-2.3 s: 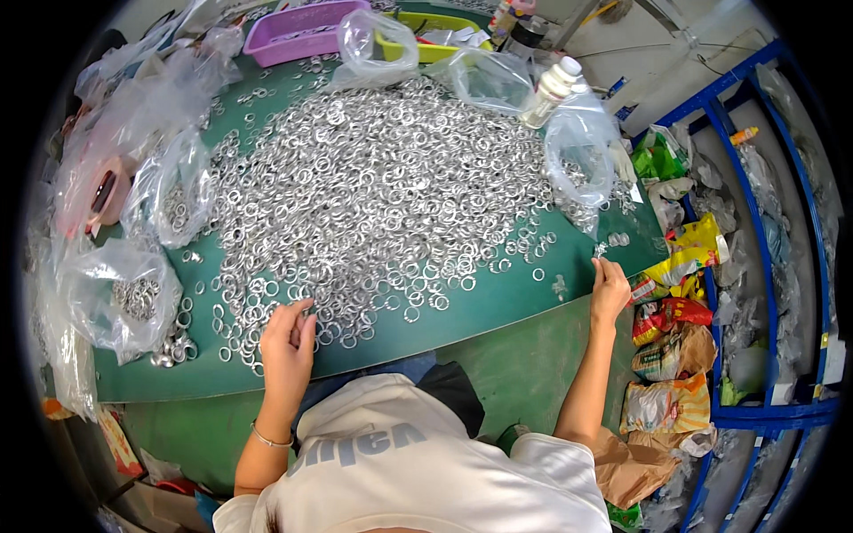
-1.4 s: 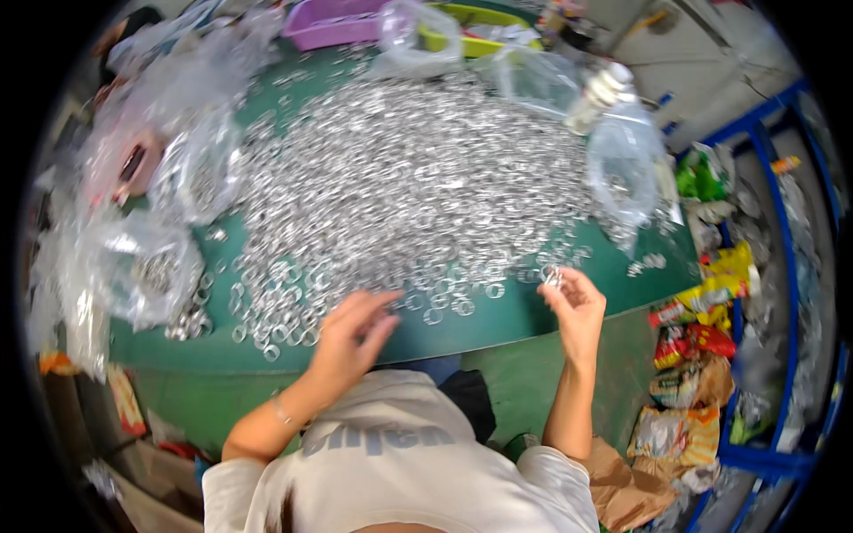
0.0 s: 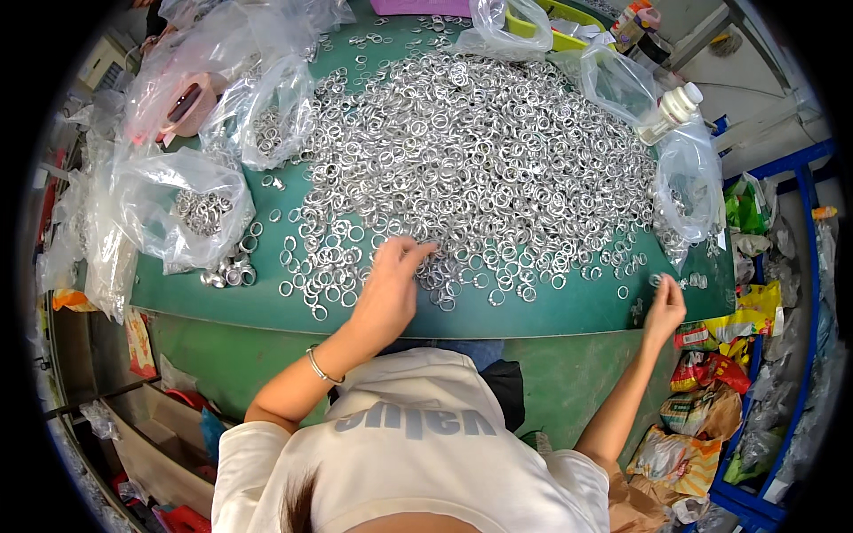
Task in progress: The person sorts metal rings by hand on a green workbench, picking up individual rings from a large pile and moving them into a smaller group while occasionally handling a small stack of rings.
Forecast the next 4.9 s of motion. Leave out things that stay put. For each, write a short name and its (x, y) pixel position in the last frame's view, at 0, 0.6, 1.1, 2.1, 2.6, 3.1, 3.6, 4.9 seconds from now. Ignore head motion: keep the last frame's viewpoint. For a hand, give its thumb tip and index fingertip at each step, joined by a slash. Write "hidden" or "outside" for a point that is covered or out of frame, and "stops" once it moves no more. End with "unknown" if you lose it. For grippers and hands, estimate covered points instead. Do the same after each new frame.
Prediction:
silver metal ring: hidden (388, 251) (378, 222) hidden hidden hidden hidden hidden
left hand: (403, 274)/(429, 243) (385, 248)/(397, 224) (352, 237)/(368, 217) (496, 290)/(515, 270) (522, 270)/(534, 253) (530, 273)/(535, 262) (532, 266)/(537, 256) (527, 230)/(526, 219)
right hand: (660, 276)/(656, 271) (589, 260)/(589, 256) (545, 252)/(554, 250) (586, 267)/(587, 264) (559, 274)/(570, 273) (566, 273)/(569, 264) (558, 276)/(562, 269) (573, 263)/(581, 253)

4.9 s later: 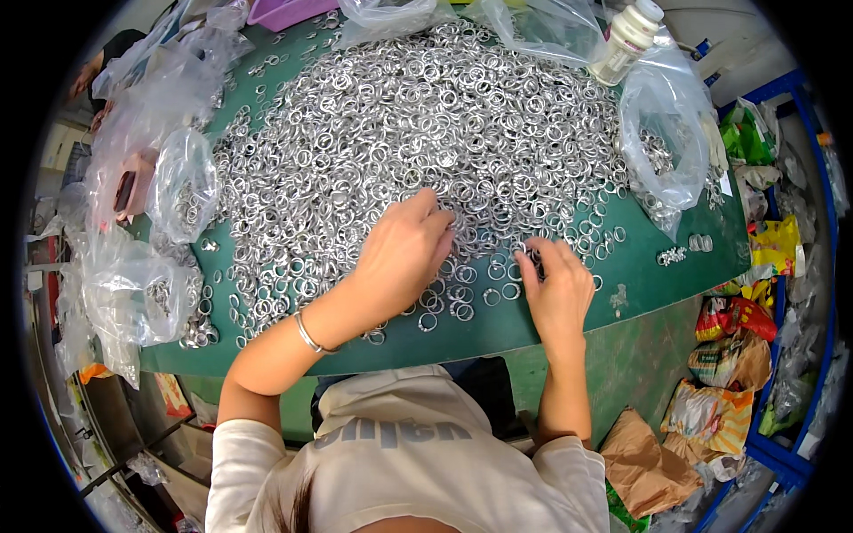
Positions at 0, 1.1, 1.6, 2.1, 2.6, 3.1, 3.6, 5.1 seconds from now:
left hand: (452, 239)/(449, 225) (399, 245)/(410, 242) (290, 396)/(303, 408) (335, 443)/(337, 446) (381, 429)/(383, 430) (344, 386)/(341, 385) (387, 309)/(375, 279) (382, 291)/(381, 285)
right hand: (529, 258)/(536, 245) (594, 239)/(581, 250) (534, 368)/(533, 376) (501, 351)/(503, 355) (521, 335)/(524, 339) (535, 354)/(538, 350) (406, 276)/(394, 248) (430, 251)/(425, 245)

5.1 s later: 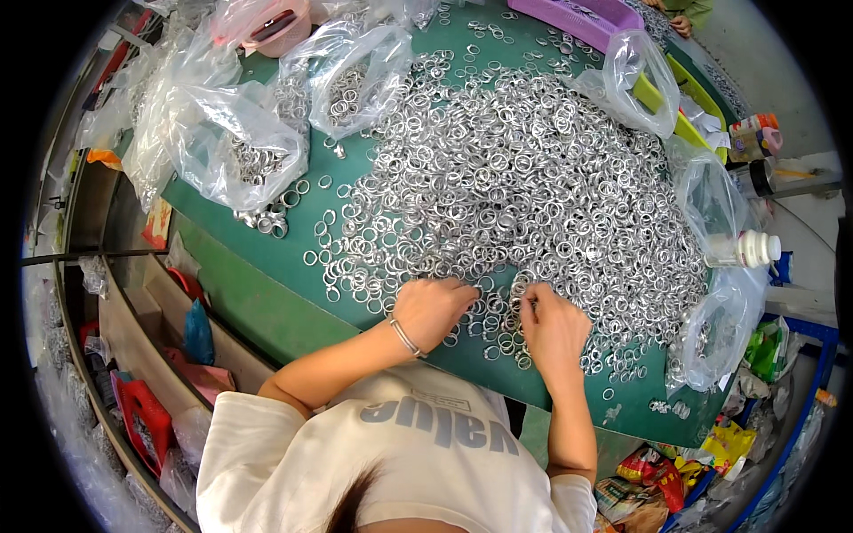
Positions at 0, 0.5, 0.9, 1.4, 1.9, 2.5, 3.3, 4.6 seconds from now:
small stack of metal rings: hidden (464, 288) (458, 286) (450, 283) (412, 251) hidden hidden hidden
small bunch of metal rings: hidden hidden (567, 355) hidden hidden hidden (525, 315) hidden
left hand: (472, 303)/(473, 296) (453, 296)/(455, 283) (461, 295)/(465, 283) (450, 286)/(449, 282) (426, 267)/(421, 248) (442, 293)/(444, 288) (436, 288)/(437, 275) (485, 309)/(483, 301)
right hand: (529, 300)/(529, 294) (516, 295)/(515, 286) (580, 306)/(578, 329) (488, 305)/(488, 297) (479, 298)/(485, 288) (485, 296)/(493, 292) (497, 310)/(503, 309) (561, 327)/(547, 337)

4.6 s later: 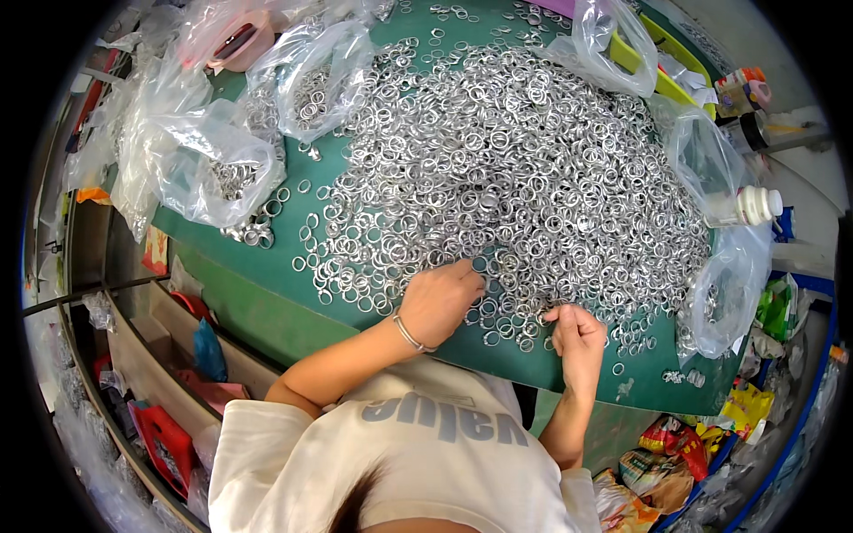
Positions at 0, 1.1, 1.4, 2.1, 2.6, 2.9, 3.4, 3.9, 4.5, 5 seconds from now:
small stack of metal rings: hidden (469, 287) hidden hidden hidden (462, 270) hidden hidden (513, 231) (480, 299)
small bunch of metal rings: hidden (574, 322) hidden hidden hidden (570, 295) (574, 299) (575, 319) (597, 330) hidden
left hand: (480, 294)/(478, 287) (471, 266)/(469, 275) (520, 263)/(519, 237) (497, 255)/(501, 246) (510, 252)/(515, 242) (475, 238)/(487, 257) (498, 255)/(499, 243) (497, 258)/(504, 246) (530, 246)/(519, 252) (500, 298)/(500, 297)
right hand: (561, 305)/(548, 316) (586, 299)/(583, 308) (545, 267)/(543, 277) (554, 264)/(559, 265) (537, 271)/(541, 262) (585, 269)/(576, 275) (589, 269)/(580, 281) (588, 293)/(582, 301) (617, 289)/(604, 311) (571, 320)/(565, 317)

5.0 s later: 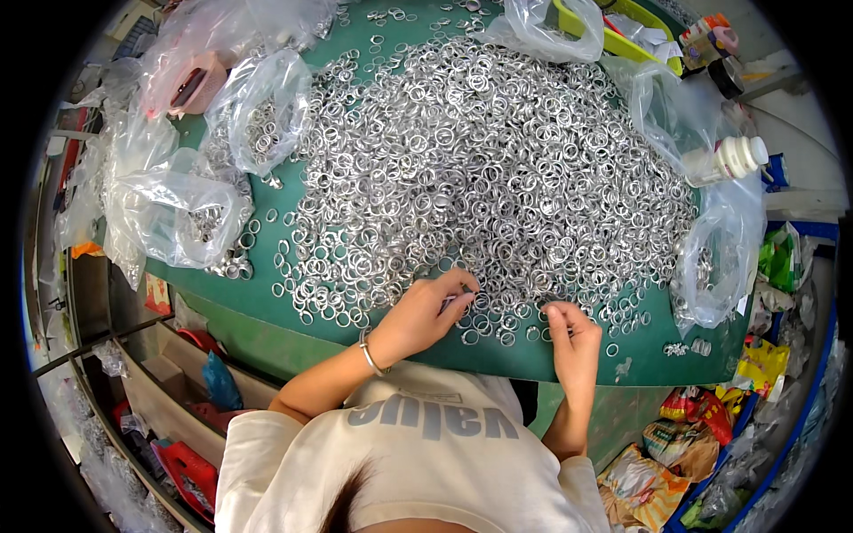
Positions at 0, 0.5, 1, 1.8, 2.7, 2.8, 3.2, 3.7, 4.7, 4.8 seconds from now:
small stack of metal rings: (453, 298) hidden hidden hidden (399, 290) (336, 181) hidden hidden hidden hidden
left hand: (473, 296)/(474, 294) (473, 321)/(496, 323) (450, 289)/(450, 280) (424, 297)/(423, 286) (396, 262)/(413, 262) (325, 160)/(332, 154) (248, 94)/(253, 92) (419, 333)/(418, 316) (415, 319)/(418, 306) (422, 319)/(426, 303)
right hand: (553, 307)/(547, 304) (446, 346)/(444, 338) (503, 284)/(508, 277) (521, 284)/(527, 279) (454, 346)/(447, 343) (453, 334)/(446, 330) (494, 305)/(492, 301) (471, 315)/(472, 308) (462, 304)/(465, 299) (470, 303)/(474, 300)

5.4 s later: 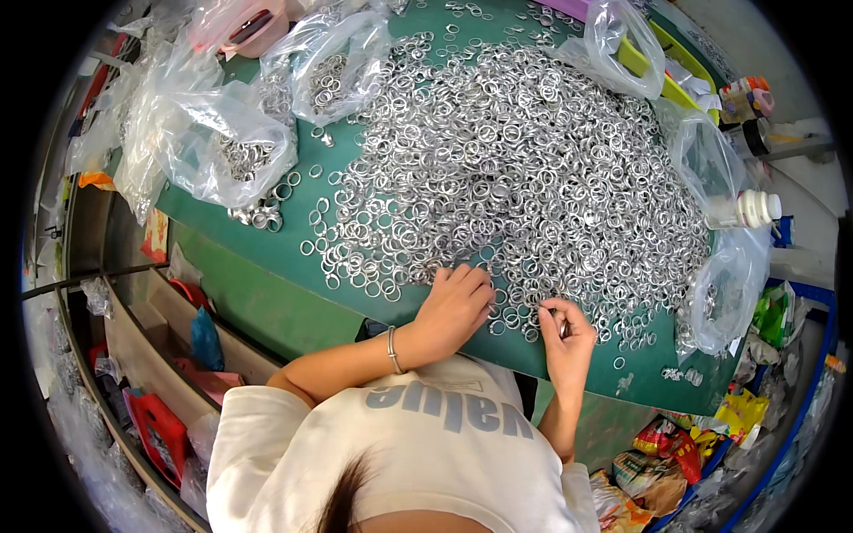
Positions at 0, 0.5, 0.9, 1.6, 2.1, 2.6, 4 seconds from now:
silver metal ring: hidden (428, 281) (447, 292) (426, 286) hidden hidden hidden
silver metal ring: hidden hidden hidden hidden (549, 299) hidden (498, 278)
left hand: (486, 310)/(496, 297) (424, 278)/(446, 266) (450, 292)/(466, 281) (418, 288)/(429, 278) (423, 307)/(431, 294) (422, 312)/(427, 300) (406, 256)/(408, 245)
right hand: (540, 313)/(544, 307) (529, 309)/(527, 307) (516, 311)/(512, 304) (527, 311)/(534, 299) (543, 307)/(549, 297) (491, 321)/(493, 308) (500, 268)/(499, 264)

